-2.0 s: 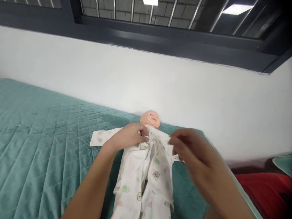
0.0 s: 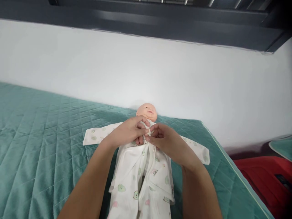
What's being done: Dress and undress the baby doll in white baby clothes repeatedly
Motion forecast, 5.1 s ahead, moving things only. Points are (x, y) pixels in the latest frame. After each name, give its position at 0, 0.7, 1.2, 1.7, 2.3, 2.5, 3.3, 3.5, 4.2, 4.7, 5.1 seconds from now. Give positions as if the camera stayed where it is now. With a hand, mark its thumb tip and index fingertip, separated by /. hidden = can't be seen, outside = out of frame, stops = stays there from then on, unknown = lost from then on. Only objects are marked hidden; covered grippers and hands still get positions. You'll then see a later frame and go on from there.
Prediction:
left hand: (152, 131)/(150, 129) (145, 134)/(146, 134) (145, 163)/(146, 156) (146, 154)/(145, 161) (148, 158)/(146, 153) (147, 159)/(148, 152) (144, 160)/(153, 148) (142, 161)/(151, 149) (140, 162)/(147, 150) (139, 159)/(145, 157) (142, 158)/(145, 160)
right hand: (148, 135)/(149, 134) (150, 143)/(157, 145) (152, 162)/(151, 163) (151, 158)/(150, 152) (147, 163)/(148, 155) (145, 164)/(148, 154) (144, 166)/(146, 149) (144, 166)/(146, 150) (150, 159)/(149, 156) stops

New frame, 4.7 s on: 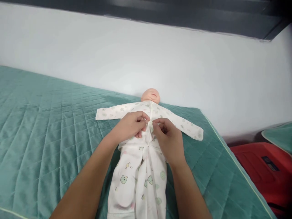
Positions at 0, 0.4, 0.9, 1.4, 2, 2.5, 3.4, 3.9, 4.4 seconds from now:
left hand: (146, 123)/(150, 123) (149, 123)/(151, 125) (144, 114)/(148, 114) (154, 125)/(155, 121) (149, 120)/(156, 121) (143, 118)/(150, 120) (138, 110)/(143, 107) (145, 114)/(148, 107) (147, 115)/(149, 107)
right hand: (155, 124)/(153, 125) (155, 124)/(153, 125) (159, 127)/(152, 121) (164, 122)/(160, 119) (157, 123)/(158, 114) (154, 124)/(158, 112) (135, 149)/(134, 142) (136, 145)/(135, 153) (147, 132)/(149, 143)

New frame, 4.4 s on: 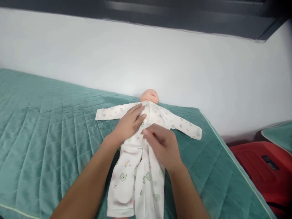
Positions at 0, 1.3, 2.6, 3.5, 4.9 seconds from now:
white printed baby shirt: (147, 122) (146, 125) (144, 132) stops
white printed baby pants: (137, 177) (137, 177) (137, 177) (132, 185) (139, 192)
left hand: (146, 115)/(147, 106) (98, 117)/(102, 109) (101, 148)/(105, 136) (101, 218)/outside outside
right hand: (145, 130)/(146, 141) (188, 134)/(194, 128) (183, 161)/(190, 146) outside outside

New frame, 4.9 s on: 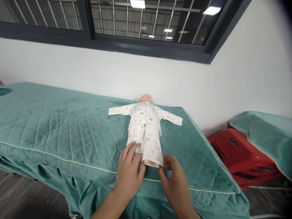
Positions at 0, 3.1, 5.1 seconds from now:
white baby garment with teal print: hidden (138, 152) (198, 156)
left hand: (141, 160)/(144, 158) (116, 163)/(121, 156) unknown
right hand: (161, 165)/(160, 157) (173, 199)/(176, 184) (173, 156)/(172, 143)

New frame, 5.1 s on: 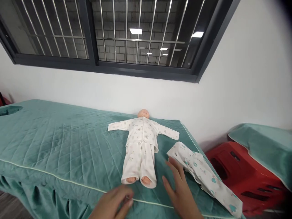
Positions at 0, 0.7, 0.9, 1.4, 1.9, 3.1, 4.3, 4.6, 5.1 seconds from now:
right hand: (166, 175)/(165, 161) (146, 117)/(145, 117) (146, 117)/(145, 117) (146, 119)/(144, 116) (148, 125)/(147, 123) (146, 128)/(149, 120) stops

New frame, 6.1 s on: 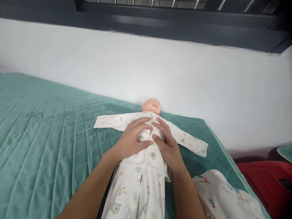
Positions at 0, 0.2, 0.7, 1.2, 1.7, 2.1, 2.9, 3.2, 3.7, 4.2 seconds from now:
white printed baby shirt: (147, 140) (148, 140) (148, 140) (148, 136) (149, 136) (147, 134) (147, 135) (147, 136) (146, 134) (146, 133)
left hand: (152, 141)/(155, 131) (151, 141)/(152, 133) (149, 137)/(150, 136) (135, 119)/(133, 119) (126, 116)/(126, 118) (122, 118)/(122, 121) (128, 121)/(132, 114) (123, 119)/(129, 114) (118, 119)/(124, 114) (123, 123)/(125, 113)
right hand: (154, 135)/(153, 125) (154, 135)/(152, 132) (168, 133)/(170, 132) (178, 130)/(171, 129) (177, 133)/(179, 129) (169, 134)/(166, 126) (168, 132)/(161, 123) (172, 137)/(169, 123) (174, 137)/(172, 125) (175, 135)/(172, 126)

